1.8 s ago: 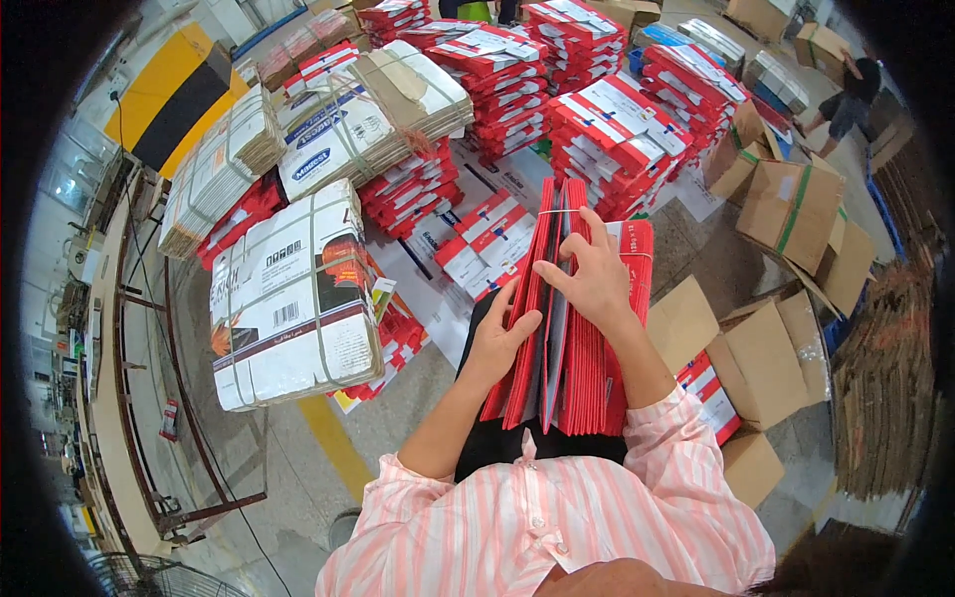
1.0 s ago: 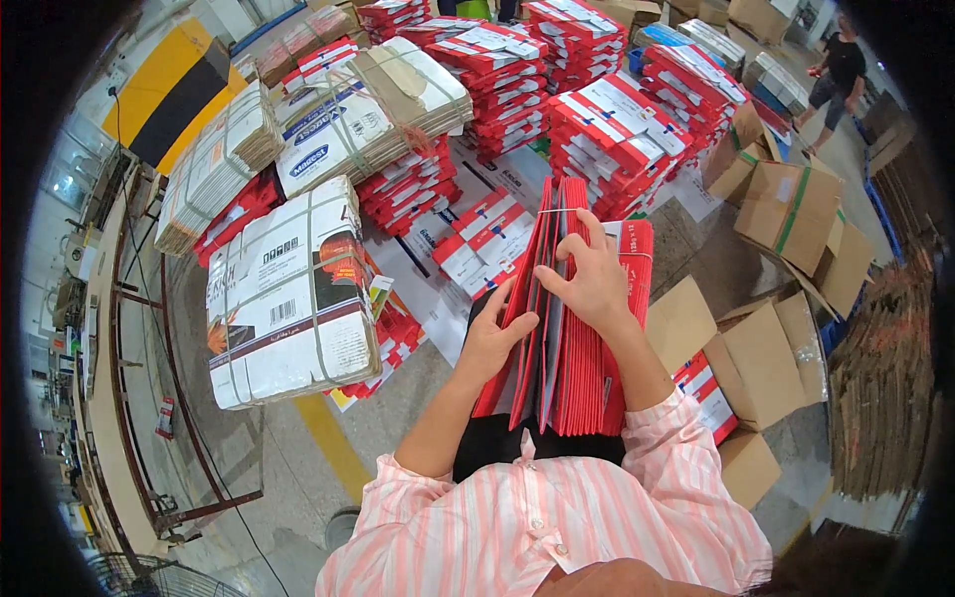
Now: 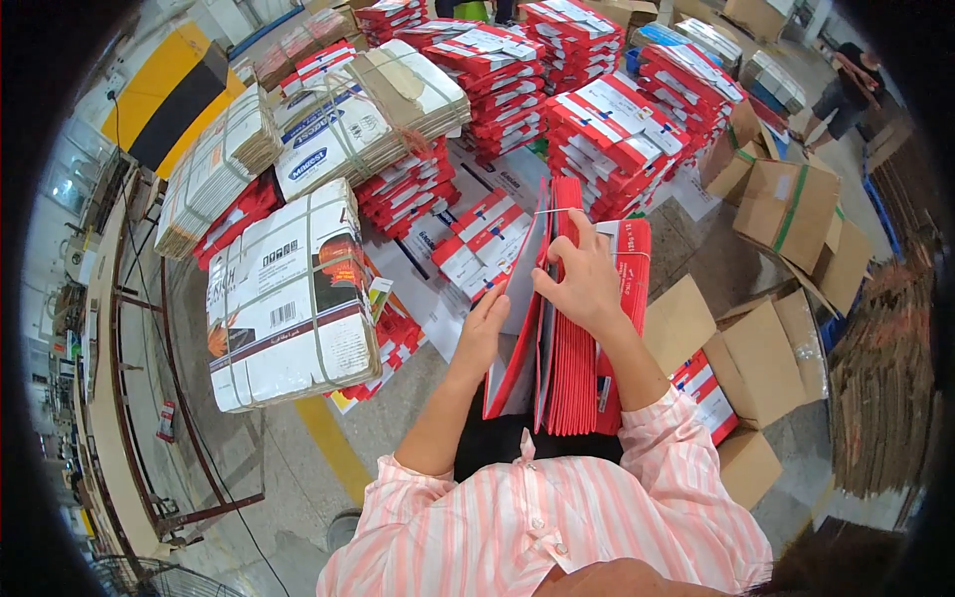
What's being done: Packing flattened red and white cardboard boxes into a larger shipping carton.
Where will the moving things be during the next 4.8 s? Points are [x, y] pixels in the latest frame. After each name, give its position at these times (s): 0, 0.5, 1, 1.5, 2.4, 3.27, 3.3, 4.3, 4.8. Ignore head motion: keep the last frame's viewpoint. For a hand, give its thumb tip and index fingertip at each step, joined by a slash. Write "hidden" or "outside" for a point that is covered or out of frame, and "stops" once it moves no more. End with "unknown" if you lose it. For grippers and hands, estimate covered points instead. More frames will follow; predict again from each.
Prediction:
banded bundle of flat red and white boxes: [552, 316] [496, 322] [474, 336] [472, 328] [728, 387] [691, 413] [689, 413] [707, 408] [701, 408]
banded bundle of flat red and white boxes: [630, 294] [600, 326] [676, 353] [676, 420] [726, 428] hidden hidden hidden hidden
left hand: [507, 298]/[507, 282] [463, 319]/[422, 278] [407, 322]/[403, 297] [403, 308]/[396, 286] [660, 371]/[685, 383] [487, 327]/[499, 296] [488, 327]/[500, 297] [480, 331]/[486, 310] [483, 338]/[486, 318]
right hand: [538, 274]/[556, 261] [599, 336]/[626, 309] [690, 404]/[697, 389] [657, 428]/[658, 424] [709, 406]/[678, 375] [679, 410]/[675, 397] [678, 411]/[675, 399] [690, 384]/[692, 381] [686, 378]/[686, 377]

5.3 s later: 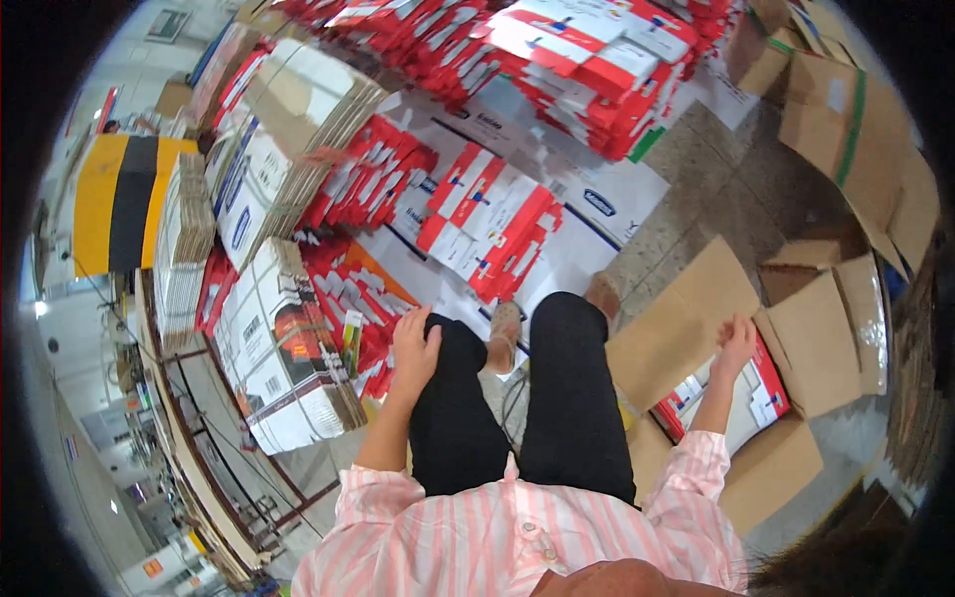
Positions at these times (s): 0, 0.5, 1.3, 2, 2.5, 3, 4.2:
banded bundle of flat red and white boxes: [486, 218] [516, 198] [513, 219] [499, 213] [495, 115] [498, 382] [456, 372]
banded bundle of flat red and white boxes: hidden [473, 237] [468, 257] [467, 267] [442, 258] [425, 344] [382, 389]
left hand: [442, 327]/[434, 308] [463, 237]/[451, 233] [461, 234]/[448, 228] [460, 251]/[457, 245] [410, 289]/[413, 275] [438, 402]/[416, 378] [465, 436]/[426, 370]
right hand: [735, 312]/[731, 311] [556, 232]/[561, 228] [526, 248]/[532, 247] [534, 237]/[537, 233] [618, 194]/[635, 136] [509, 398]/[493, 403] [479, 397]/[482, 383]

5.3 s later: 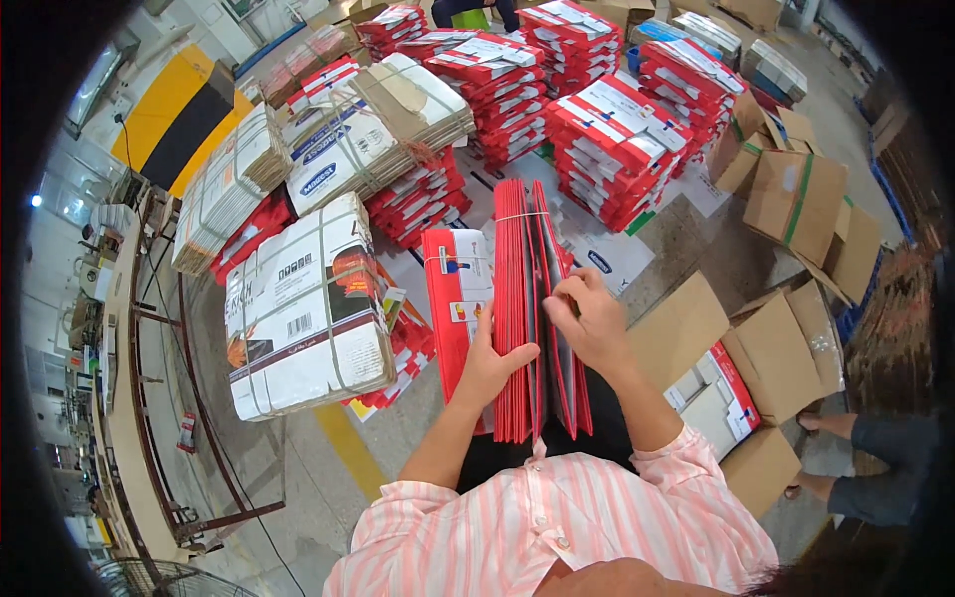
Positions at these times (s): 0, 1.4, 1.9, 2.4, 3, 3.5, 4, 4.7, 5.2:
banded bundle of flat red and white boxes: [534, 313] [537, 312] [536, 312] [531, 314] [535, 313] [531, 315] [529, 315] [538, 313] [588, 319]
banded bundle of flat red and white boxes: [457, 310] [457, 310] [457, 310] [457, 310] [457, 310] [457, 310] [457, 310] [457, 310] [476, 340]
left hand: [532, 346]/[494, 297] [534, 350]/[493, 295] [534, 345]/[498, 295] [536, 348]/[497, 294] [536, 345]/[503, 295] [535, 344]/[505, 297] [536, 345]/[506, 295] [523, 332]/[505, 295] [451, 338]/[417, 320]
right hand: [557, 305]/[565, 296] [558, 306]/[560, 289] [560, 300]/[559, 289] [533, 308]/[551, 295] [561, 300]/[549, 280] [557, 298]/[554, 286] [526, 310]/[554, 293] [544, 301]/[545, 280] [624, 293]/[623, 269]

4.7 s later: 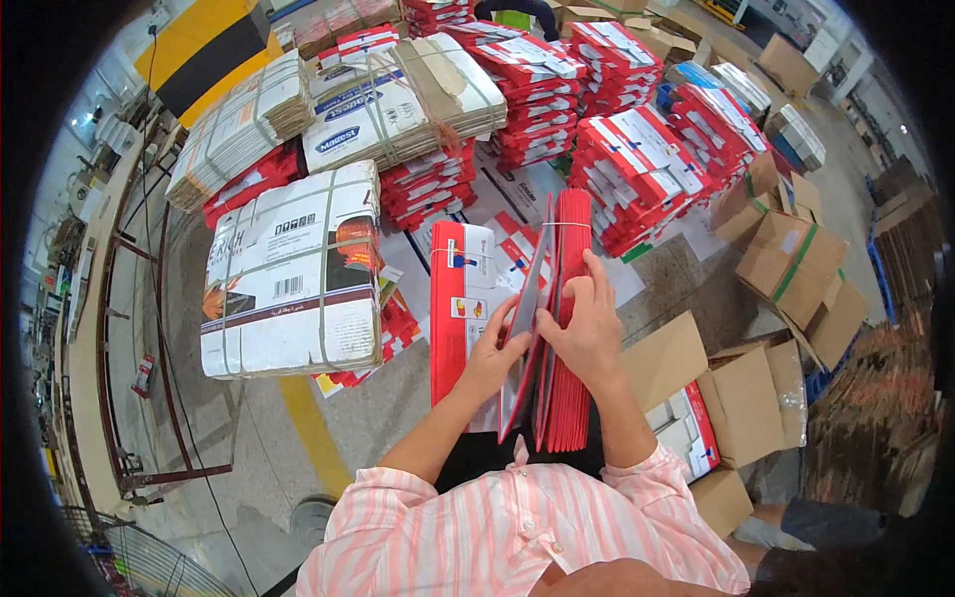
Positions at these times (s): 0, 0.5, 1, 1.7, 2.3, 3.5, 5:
banded bundle of flat red and white boxes: [555, 324] [597, 340] [637, 351] stops
banded bundle of flat red and white boxes: [463, 307] [474, 337] [532, 317] [534, 316] [541, 319] [545, 318] [550, 323]
left hand: [528, 338]/[514, 298] [449, 330]/[416, 305] [538, 339]/[516, 293] [526, 338]/[503, 288] [535, 345]/[512, 293] [526, 340]/[503, 288] [528, 347]/[504, 288]
right hand: [558, 313]/[564, 293] [629, 319]/[633, 297] [568, 314]/[573, 307] [582, 314]/[566, 289] [569, 310]/[582, 301] [579, 313]/[584, 295] [576, 305]/[580, 296]

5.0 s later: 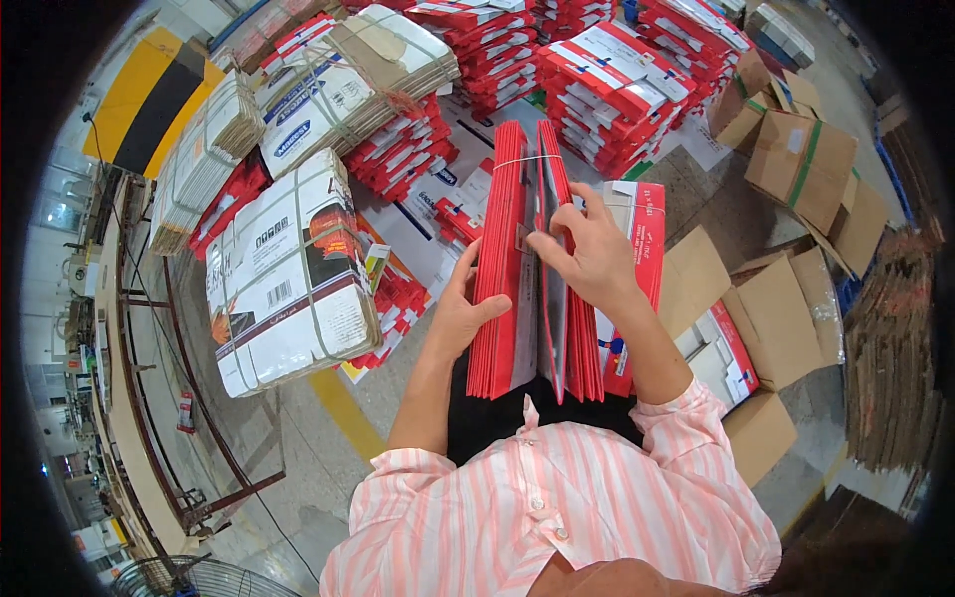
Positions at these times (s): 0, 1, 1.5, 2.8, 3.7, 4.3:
right hand: [559, 243]/[562, 232] [532, 258]/[558, 237] [568, 247]/[562, 233] [532, 251]/[563, 240] [552, 245]/[561, 235] [555, 245]/[557, 235]

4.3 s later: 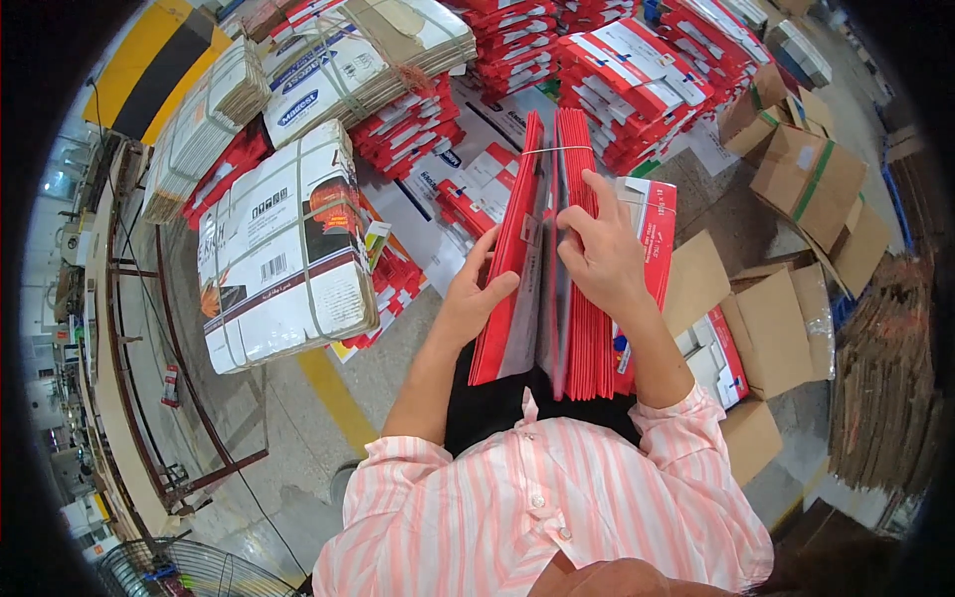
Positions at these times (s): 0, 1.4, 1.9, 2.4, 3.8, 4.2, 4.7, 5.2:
banded bundle of flat red and white boxes: [649, 279] [649, 279] [634, 299] [733, 353] [761, 394] [761, 394] hidden hidden
banded bundle of flat red and white boxes: [549, 261] [519, 265] [477, 284] [477, 277] [791, 361] [751, 386] [693, 371] [723, 328]
left hand: [523, 280]/[498, 226] [512, 272]/[468, 217] [420, 274]/[412, 253] [414, 259]/[401, 237] [686, 340]/[708, 331] [621, 301]/[648, 275] [521, 275]/[521, 246] [455, 231]/[443, 218]
right hand: [569, 237]/[572, 227] [584, 265]/[590, 222] [632, 306]/[631, 285] [743, 398]/[746, 388] [687, 355]/[714, 321] [718, 421]/[717, 413] [684, 418]/[699, 409] [697, 310]/[700, 301]

